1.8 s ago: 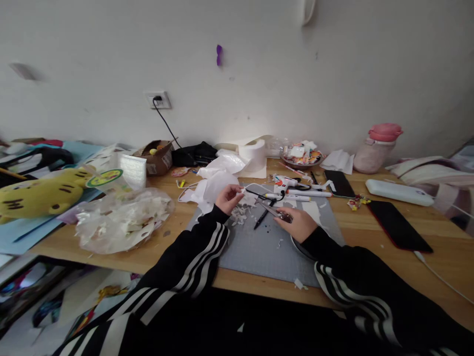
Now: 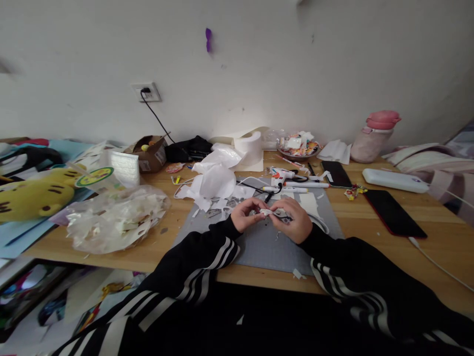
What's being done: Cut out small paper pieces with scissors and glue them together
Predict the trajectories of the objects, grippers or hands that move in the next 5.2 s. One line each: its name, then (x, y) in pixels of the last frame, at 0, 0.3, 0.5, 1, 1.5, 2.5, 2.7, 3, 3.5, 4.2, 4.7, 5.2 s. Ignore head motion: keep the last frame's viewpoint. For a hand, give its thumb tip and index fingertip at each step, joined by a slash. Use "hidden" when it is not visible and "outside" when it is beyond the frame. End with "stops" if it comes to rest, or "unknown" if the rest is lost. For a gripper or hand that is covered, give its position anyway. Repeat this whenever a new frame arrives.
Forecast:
small orange and white paper cutout: (265, 213) (265, 214) (265, 214) (265, 214) (266, 218) (264, 214) (264, 212) (265, 212) (265, 210) (267, 209) stops
left hand: (268, 217)/(263, 212) (268, 217)/(264, 214) (268, 218)/(265, 215) (268, 216)/(264, 214) (271, 215)/(265, 213) (267, 211)/(261, 210) (267, 209)/(261, 207) (267, 210)/(260, 205) (265, 207)/(253, 202) (266, 207)/(258, 203) (264, 202)/(260, 205) (267, 204)/(260, 208)
right hand: (271, 213)/(270, 214) (271, 215)/(268, 215) (271, 216)/(268, 216) (270, 214)/(268, 216) (269, 210)/(269, 212) (283, 205)/(289, 214) (281, 208)/(291, 217) (275, 212)/(277, 220) (270, 210)/(266, 210) (269, 208)/(270, 211) stops

